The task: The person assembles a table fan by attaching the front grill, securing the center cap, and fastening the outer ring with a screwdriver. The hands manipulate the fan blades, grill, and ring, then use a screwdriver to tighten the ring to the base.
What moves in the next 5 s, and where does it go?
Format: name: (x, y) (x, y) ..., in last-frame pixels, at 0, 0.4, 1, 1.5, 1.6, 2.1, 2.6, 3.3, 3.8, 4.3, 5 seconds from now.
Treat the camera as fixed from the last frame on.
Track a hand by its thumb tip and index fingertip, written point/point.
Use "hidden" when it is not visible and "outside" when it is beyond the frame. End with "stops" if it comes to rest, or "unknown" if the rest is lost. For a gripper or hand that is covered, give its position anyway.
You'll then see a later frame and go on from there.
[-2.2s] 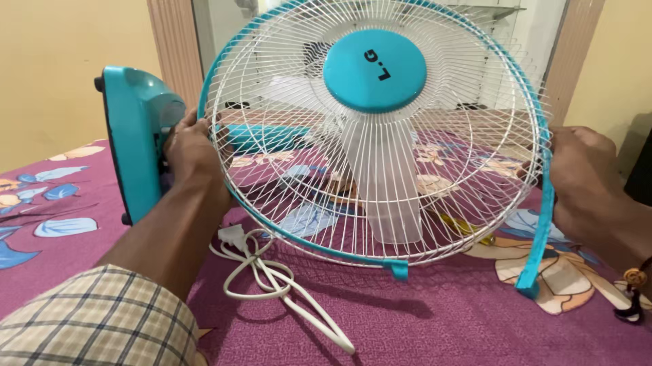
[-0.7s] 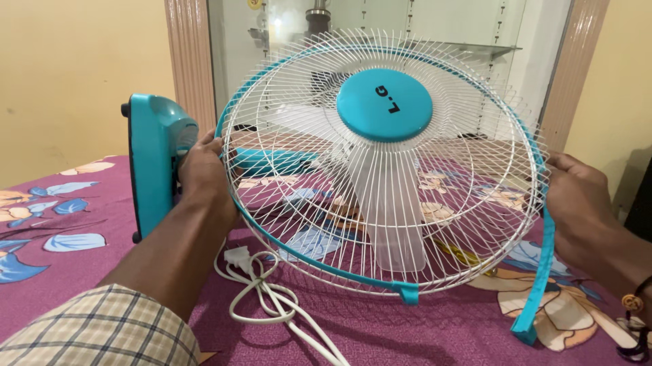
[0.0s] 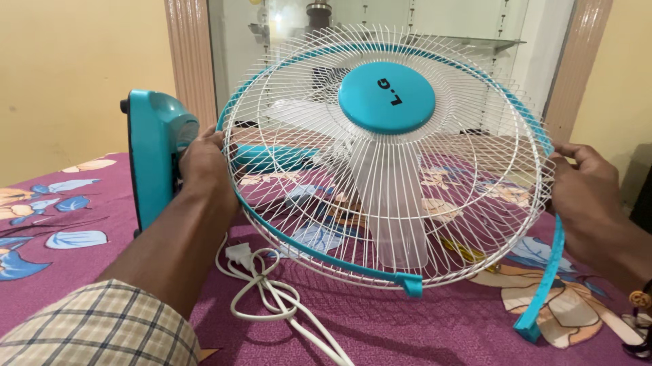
teal plastic grill ring: (320, 257) (319, 248) (325, 244) (317, 258) (313, 265) (312, 287) (313, 286) (325, 287) stops
left hand: (218, 131)/(229, 117) (220, 128)/(231, 117) (224, 131)/(231, 121) (224, 134)/(235, 122) (224, 133)/(231, 120) (225, 136)/(231, 134) (219, 132)/(229, 136) (222, 137)/(229, 146) (218, 133)/(227, 134) (219, 135)/(227, 141) (219, 134)/(228, 141)
right hand: (549, 153)/(544, 147) (536, 162)/(538, 155) (540, 159)/(537, 154) stops

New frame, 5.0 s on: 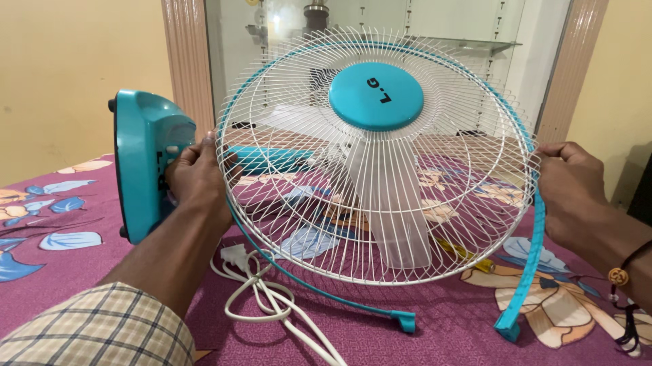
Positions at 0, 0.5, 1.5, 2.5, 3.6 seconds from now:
teal plastic grill ring: (319, 292) (319, 292) (323, 295) (331, 284) (332, 283)

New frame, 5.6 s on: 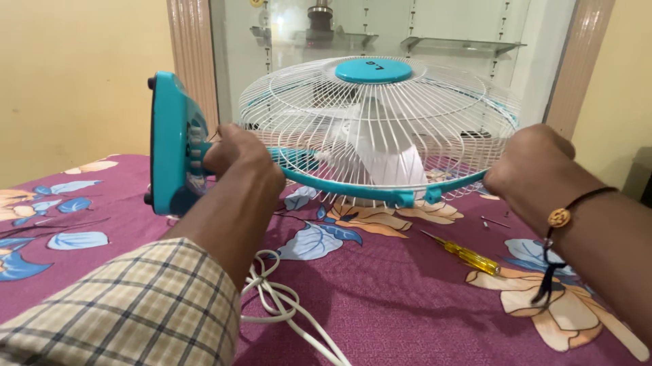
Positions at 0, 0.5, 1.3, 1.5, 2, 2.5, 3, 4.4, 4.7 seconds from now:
teal table fan with white wire grill: (365, 137) (367, 134) (359, 127) (356, 122) (360, 124) (362, 121) (359, 120) (351, 120) (353, 121)
teal plastic grill ring: (338, 188) (342, 182) (347, 165) (342, 153) (347, 155) (344, 153) (362, 153) (351, 142) (353, 142)
left hand: (223, 127)/(243, 135) (243, 139)/(249, 148) (313, 144)/(250, 137) (312, 135)/(262, 132) (328, 125)/(313, 155) (363, 143)/(333, 152) (415, 158)/(355, 157) (342, 141)/(314, 149) (344, 144)/(313, 149)
right hand: (521, 188)/(520, 185) (525, 195)/(515, 188) (453, 159)/(478, 166) (499, 128)/(469, 155) (495, 113)/(474, 157) (497, 114)/(473, 137) (502, 116)/(480, 150) (454, 179)/(461, 167) (477, 225)/(473, 230)

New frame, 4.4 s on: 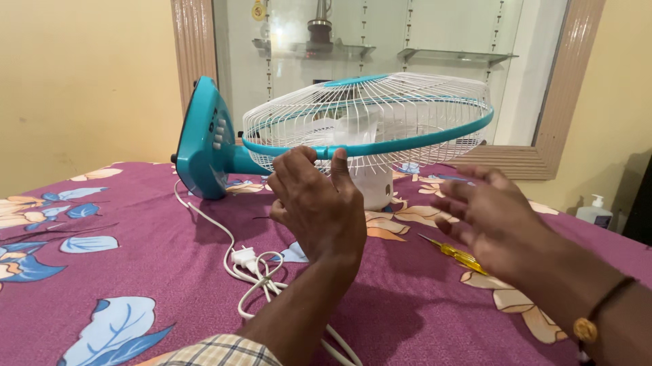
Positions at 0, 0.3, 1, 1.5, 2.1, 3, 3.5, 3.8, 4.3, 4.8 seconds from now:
teal plastic grill ring: (351, 150) (353, 151) (357, 153) (356, 151) (357, 151) (361, 152) (365, 150) (364, 151) (356, 152) (351, 152)
small metal screw: (483, 228) (483, 228) (483, 228) (483, 228) (465, 185) (375, 154) (364, 155) (355, 151) (345, 151) (345, 150)
right hand: (451, 187)/(457, 174) (473, 231)/(469, 235) (499, 240)/(481, 221) (489, 235)/(483, 226) (471, 174)/(464, 186) (389, 149)/(387, 159) (377, 167)/(376, 168) (372, 166)/(368, 162) (361, 160)/(354, 158) (364, 149)/(359, 151)

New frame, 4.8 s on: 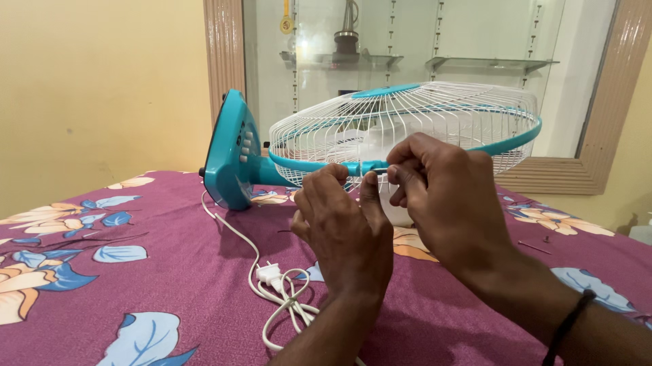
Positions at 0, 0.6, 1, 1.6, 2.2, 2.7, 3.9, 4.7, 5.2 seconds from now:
teal plastic grill ring: (381, 167) (383, 165) (381, 164) (380, 164) (379, 171) (378, 168) (388, 165) (387, 162) (394, 164)
small metal screw: (381, 170) (382, 170) (378, 171) (376, 172) (371, 182) (370, 179) hidden hidden hidden
left hand: (371, 173)/(344, 175) (378, 177)/(353, 176) (376, 175)/(353, 179) (353, 158)/(353, 180) (351, 165)/(352, 180) (347, 164)/(354, 176) (352, 163)/(355, 174) (372, 152)/(354, 170) (363, 160)/(352, 171)
right hand: (396, 164)/(390, 166) (390, 168)/(389, 170) (387, 182)/(380, 174) (386, 176)/(377, 175) (380, 187)/(372, 179) (378, 186)/(372, 174) (390, 187)/(378, 168) (395, 194)/(373, 169) (414, 194)/(398, 195)

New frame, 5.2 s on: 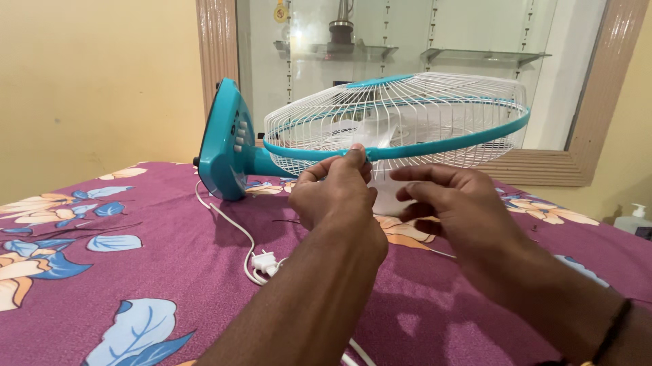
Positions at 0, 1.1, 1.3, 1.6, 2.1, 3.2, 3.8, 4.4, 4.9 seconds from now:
yellow-handled screwdriver: (446, 255) (450, 211) (441, 166) (438, 160) (436, 165) (431, 161) (423, 157) (413, 171) (423, 158)
left hand: (357, 149)/(346, 161) (360, 147)/(344, 157) (359, 145)/(343, 156) (361, 148)/(343, 157) (361, 146)/(345, 156) (360, 150)/(351, 159) (355, 151)/(352, 162) (345, 154)/(348, 162) (344, 149)/(344, 159)
right hand: (406, 183)/(391, 184) (466, 223)/(465, 218) (465, 177)/(453, 175) (445, 167)/(433, 154) (441, 174)/(427, 163) (442, 171)/(424, 154) (432, 163)/(416, 154) (412, 161)/(405, 175) (403, 171)/(423, 169)

